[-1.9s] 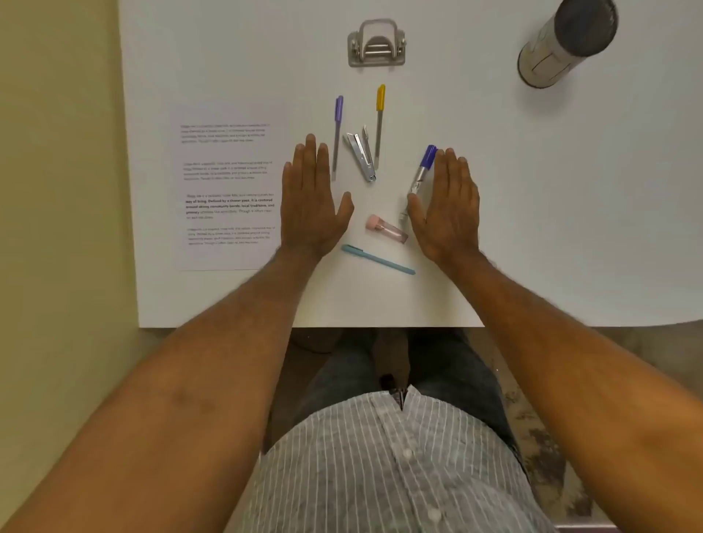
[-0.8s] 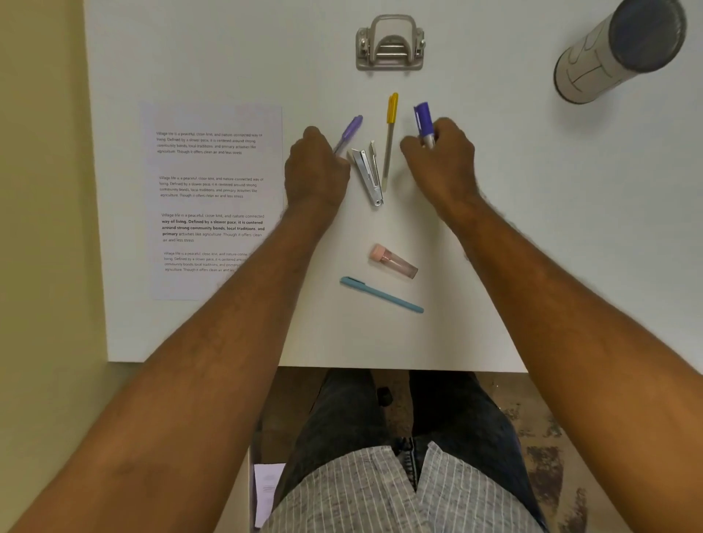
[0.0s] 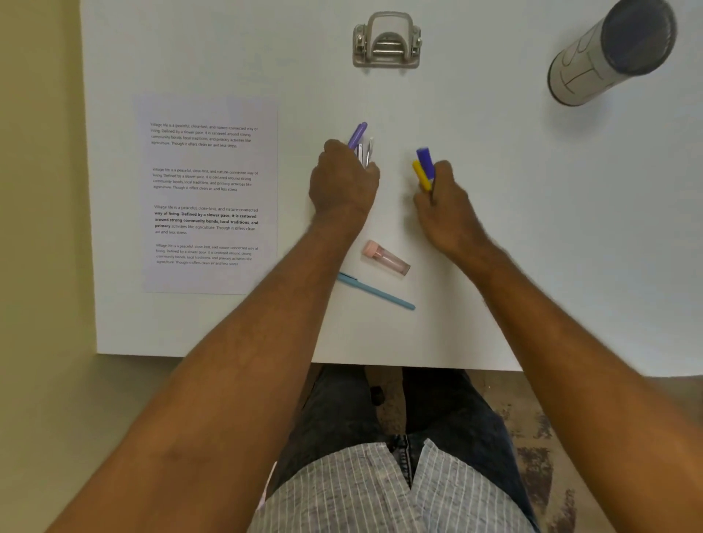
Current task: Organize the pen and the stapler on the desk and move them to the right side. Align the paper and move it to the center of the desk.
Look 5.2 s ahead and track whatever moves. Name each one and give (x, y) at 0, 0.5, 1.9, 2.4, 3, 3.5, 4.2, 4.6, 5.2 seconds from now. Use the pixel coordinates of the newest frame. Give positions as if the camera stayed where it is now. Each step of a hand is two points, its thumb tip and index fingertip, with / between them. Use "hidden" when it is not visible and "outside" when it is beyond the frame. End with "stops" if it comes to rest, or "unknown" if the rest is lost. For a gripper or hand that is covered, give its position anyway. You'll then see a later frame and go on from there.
purple-capped pen: (350, 147) (326, 172) (497, 184) (568, 164) (567, 171) (566, 171) (563, 187) stops
yellow-capped pen: (425, 181) (391, 246) (581, 192) (615, 168) (611, 185) (607, 190) (609, 213) stops
blue-capped marker: (427, 169) (380, 234) (574, 187) (607, 163) (607, 177) (605, 181) (603, 195) stops
small metal stapler: (365, 156) (331, 181) (499, 214) (569, 185) (577, 181) (576, 182) stops
small pink-capped clear case: (386, 258) (377, 252) (568, 204) (603, 182) (571, 222) (568, 225) (588, 226) stops
teal pen: (375, 291) (375, 291) (531, 241) (593, 164) stops
left hand: (371, 161)/(340, 155) (343, 191)/(346, 196) (509, 205)/(505, 201) (582, 175)/(563, 188) (591, 180)/(561, 172) (585, 180)/(559, 171) (331, 191)/(332, 187) (240, 253)/(211, 234) (251, 258)/(206, 232)
right hand: (425, 194)/(429, 192) (371, 259)/(390, 243) (545, 200)/(551, 207) (581, 175)/(604, 169) (590, 181)/(618, 175) (592, 185)/(620, 174) (432, 164)/(433, 148) (273, 165)/(278, 135) (211, 125)/(247, 93)

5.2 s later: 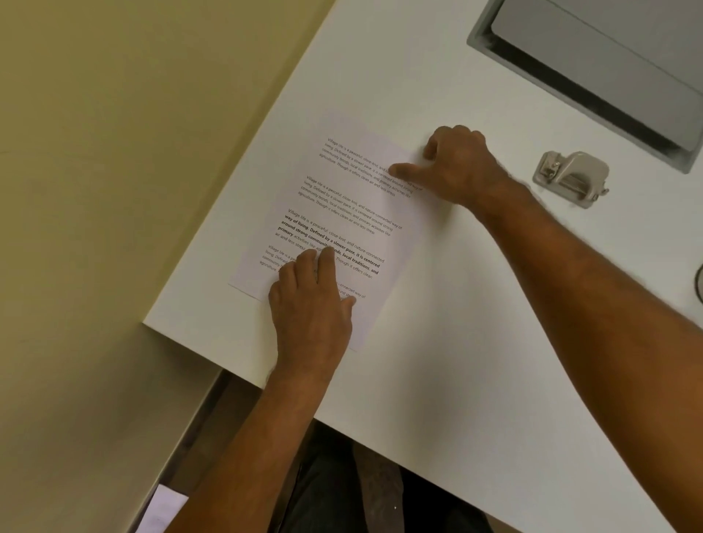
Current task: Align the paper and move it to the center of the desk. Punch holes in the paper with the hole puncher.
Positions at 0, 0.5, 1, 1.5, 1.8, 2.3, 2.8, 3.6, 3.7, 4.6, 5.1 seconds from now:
printed paper sheets: (335, 225) (343, 225) (348, 226) (419, 236) (478, 273) (517, 313) (520, 313) (538, 269) (537, 265) (546, 252) (545, 249)
metal hole puncher: (571, 178) (571, 178) (571, 178) (571, 178) (571, 178) (571, 178) (571, 178) (580, 179) (580, 178) (584, 177) (587, 176)
left hand: (350, 302)/(322, 257) (348, 300)/(320, 253) (350, 301)/(322, 256) (355, 288)/(296, 253) (387, 283)/(365, 267) (439, 291)/(452, 289) (452, 272)/(460, 274) (615, 154)/(592, 157) (618, 156)/(593, 161) (605, 164)/(581, 169) (605, 165)/(580, 169)
right hand: (390, 170)/(429, 157) (424, 156)/(439, 168) (399, 240)/(395, 229) (459, 274)/(456, 272) (512, 323)/(513, 313) (546, 365)/(545, 353) (533, 364)/(536, 355) (538, 318)/(543, 312) (538, 314)/(541, 309) (541, 296)/(544, 293) (540, 292)/(545, 289)

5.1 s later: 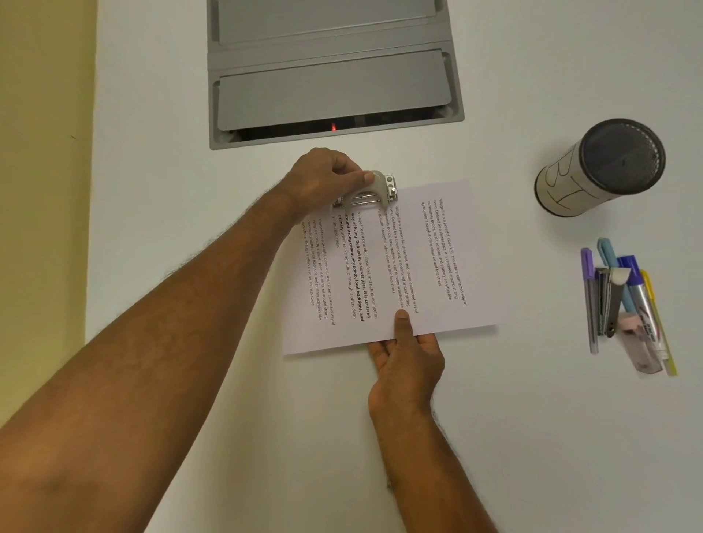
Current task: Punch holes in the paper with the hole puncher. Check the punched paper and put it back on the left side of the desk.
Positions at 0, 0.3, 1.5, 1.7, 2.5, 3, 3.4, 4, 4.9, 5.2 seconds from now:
printed paper sheets: (386, 267) (383, 266) (383, 264) (383, 264) (380, 272) (383, 311) (382, 339) (386, 300) (404, 342) (399, 358)
left hand: (372, 174)/(365, 183) (372, 173)/(365, 183) (373, 175)/(352, 179) (374, 176)/(353, 180) (373, 173)/(359, 187) (308, 149)/(315, 184) (314, 258)/(312, 270) (312, 300)/(317, 285) (320, 356)/(304, 324) (328, 371)/(323, 353)
right hand: (399, 313)/(405, 306) (397, 313)/(402, 306) (398, 313)/(404, 305) (397, 312)/(404, 305) (394, 324)/(399, 315) (408, 360)/(410, 345) (446, 358)/(437, 344) (465, 309)/(460, 286) (480, 346)/(499, 306) (458, 367)/(480, 348)

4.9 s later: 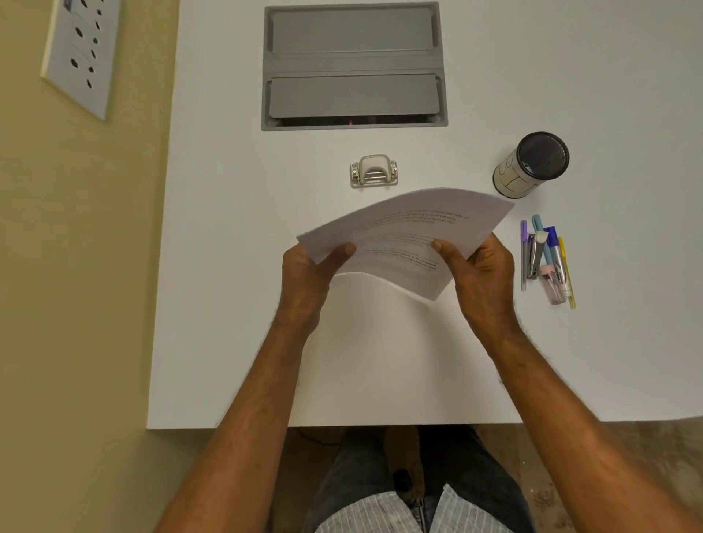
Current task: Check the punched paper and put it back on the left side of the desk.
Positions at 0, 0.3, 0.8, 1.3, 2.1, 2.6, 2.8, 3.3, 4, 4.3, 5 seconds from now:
printed paper sheets: (399, 237) (395, 247) (398, 240) (404, 239) (402, 231) (395, 224) (391, 216) (369, 271) (265, 294) (229, 295) (214, 293)
left hand: (350, 246)/(343, 226) (353, 259)/(353, 243) (354, 250)/(349, 231) (355, 249)/(352, 228) (350, 240)/(347, 221) (344, 231)/(343, 215) (331, 221)/(337, 212) (313, 253)/(320, 253) (211, 295)/(220, 305) (186, 297)/(191, 306) (192, 304)/(168, 293)
right hand: (439, 241)/(450, 217) (427, 255)/(438, 236) (428, 249)/(443, 227) (439, 246)/(452, 222) (441, 240)/(449, 216) (438, 235)/(444, 212) (437, 232)/(441, 212) (431, 268)/(427, 261) (319, 284)/(315, 279) (289, 294)/(276, 287) (273, 292)/(274, 281)

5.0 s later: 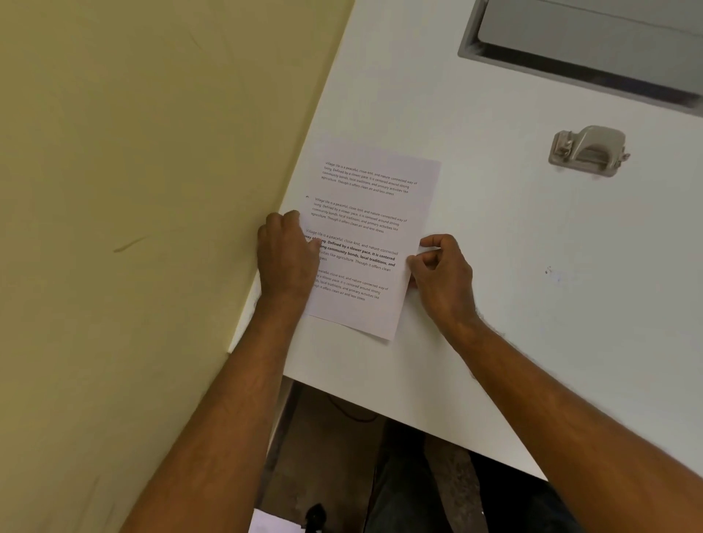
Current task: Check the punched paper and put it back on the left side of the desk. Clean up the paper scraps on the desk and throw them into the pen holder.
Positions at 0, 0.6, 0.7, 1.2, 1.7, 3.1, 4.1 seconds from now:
left hand: (317, 238)/(295, 217) (315, 237)/(296, 220) (315, 238)/(297, 223) (310, 241)/(304, 229) (316, 243)/(303, 221) (577, 258)/(563, 222) (521, 266)/(511, 223)
right hand: (417, 258)/(423, 246) (422, 258)/(419, 247) (424, 259)/(420, 246) (419, 263)/(415, 245) (425, 262)/(421, 246) (551, 314)/(612, 293) (551, 281)/(619, 256)

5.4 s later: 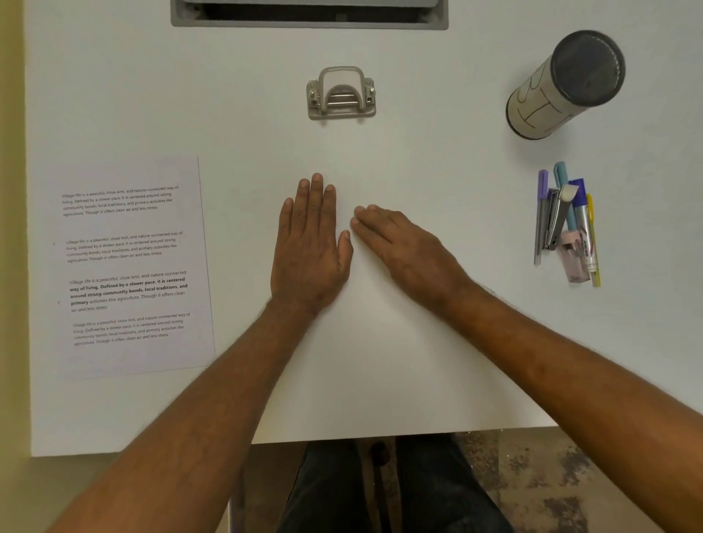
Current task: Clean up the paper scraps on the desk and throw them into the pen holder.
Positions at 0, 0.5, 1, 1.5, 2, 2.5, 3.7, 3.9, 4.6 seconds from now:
tiny paper scraps: hidden (373, 236) (404, 220) (476, 169) (588, 65) hidden hidden hidden hidden
left hand: (338, 231)/(320, 186) (342, 233)/(322, 187) (346, 235)/(330, 188) (359, 220)/(345, 175) stops
right hand: (382, 246)/(364, 214) (400, 244)/(384, 244) (414, 225)/(409, 218) (490, 167)/(492, 155) (610, 59)/(601, 48) (615, 60)/(595, 47) (377, 244)/(386, 225) (397, 227)/(394, 221) (401, 262)/(390, 236)

